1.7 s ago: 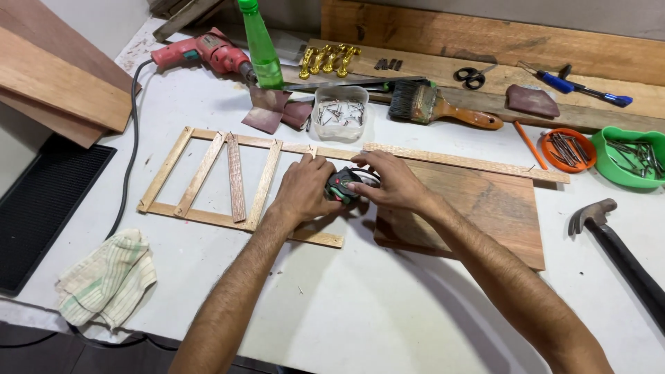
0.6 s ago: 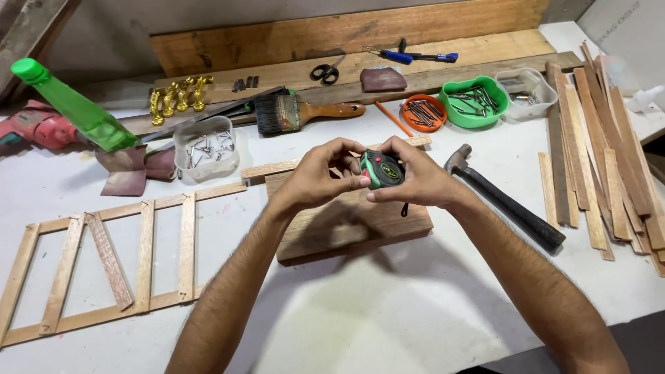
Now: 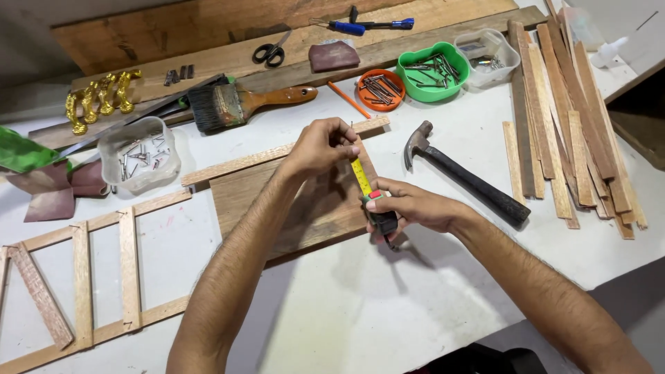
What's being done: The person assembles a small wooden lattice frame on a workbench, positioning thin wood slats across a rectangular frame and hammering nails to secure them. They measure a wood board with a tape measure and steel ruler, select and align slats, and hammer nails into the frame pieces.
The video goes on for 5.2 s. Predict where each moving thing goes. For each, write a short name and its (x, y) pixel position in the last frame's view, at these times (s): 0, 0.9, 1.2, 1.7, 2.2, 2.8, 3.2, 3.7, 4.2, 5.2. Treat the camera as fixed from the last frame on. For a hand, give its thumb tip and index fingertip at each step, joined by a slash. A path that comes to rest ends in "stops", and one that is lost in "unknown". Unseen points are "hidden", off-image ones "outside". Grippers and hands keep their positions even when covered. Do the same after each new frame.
black and green tape measure: (381, 212) (380, 205) (366, 210) (242, 245) (243, 242) (243, 240) (237, 224) (331, 130) (445, 121) (452, 120)
left hand: (360, 152)/(354, 143) (354, 170)/(357, 155) (333, 172)/(337, 157) (203, 213)/(199, 196) (205, 211)/(200, 197) (200, 211)/(195, 196) (173, 209)/(145, 198) (296, 138)/(289, 114) (437, 119)/(439, 101) (270, 122)/(264, 108)
right hand: (368, 203)/(365, 207) (375, 168)/(365, 199) (359, 178)/(343, 202) (211, 226)/(208, 258) (208, 216)/(202, 252) (205, 218)/(200, 250) (199, 231)/(202, 234) (310, 162)/(307, 115) (440, 132)/(457, 100) (308, 142)/(318, 123)

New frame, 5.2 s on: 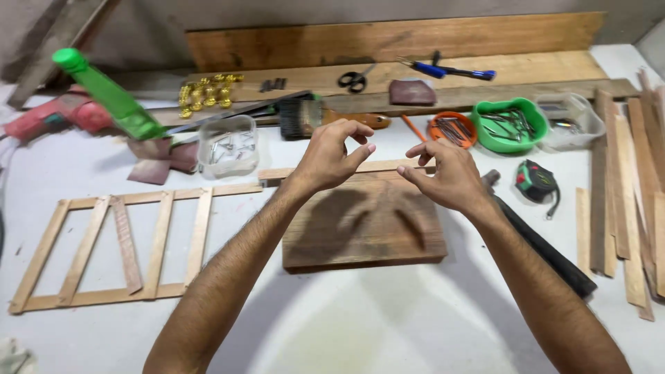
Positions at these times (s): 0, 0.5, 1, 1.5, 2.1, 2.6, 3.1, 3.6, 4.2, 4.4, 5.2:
claw hammer with black handle: (537, 238) (537, 238) (537, 238) (537, 238) (537, 238) (537, 238) (537, 238) (537, 238) (537, 238) (532, 240) (473, 199)
small metal nail: hidden hidden hidden hidden hidden (253, 147) (234, 129) (290, 116) hidden hidden (389, 138)
left hand: (373, 147)/(370, 135) (216, 150)/(213, 140) (218, 156)/(210, 149) (232, 147)/(229, 142) (255, 156)/(248, 141) (252, 151)/(248, 146) (228, 125)/(230, 118) (288, 111)/(288, 107) (492, 171)/(480, 167) (503, 190)/(500, 181) (389, 141)/(387, 136)
right hand: (400, 172)/(411, 156) (256, 155)/(261, 146) (257, 148)/(257, 144) (261, 150)/(260, 143) (260, 151)/(260, 146) (257, 152)/(257, 147) (245, 137)/(243, 135) (289, 117)/(288, 127) (510, 201)/(513, 196) (523, 236)/(533, 216) (449, 170)/(451, 182)

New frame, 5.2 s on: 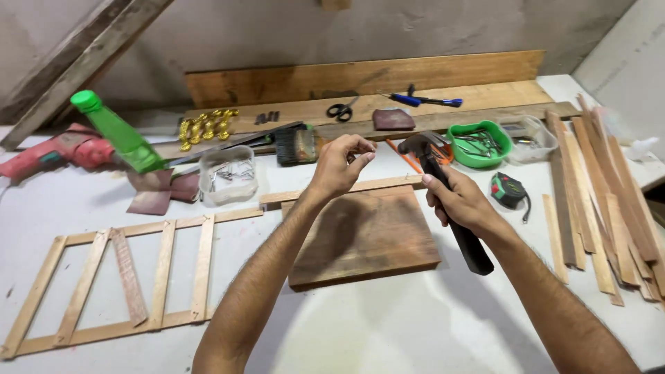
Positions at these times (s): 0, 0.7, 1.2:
claw hammer with black handle: (449, 201) (360, 190) (357, 190)
small metal nail: (371, 152) (311, 176) (276, 190)
left hand: (372, 154)/(369, 151) (274, 193)/(274, 190) (274, 190)/(275, 189)
right hand: (426, 177)/(429, 187) (328, 184)/(328, 178) (324, 189)/(330, 183)

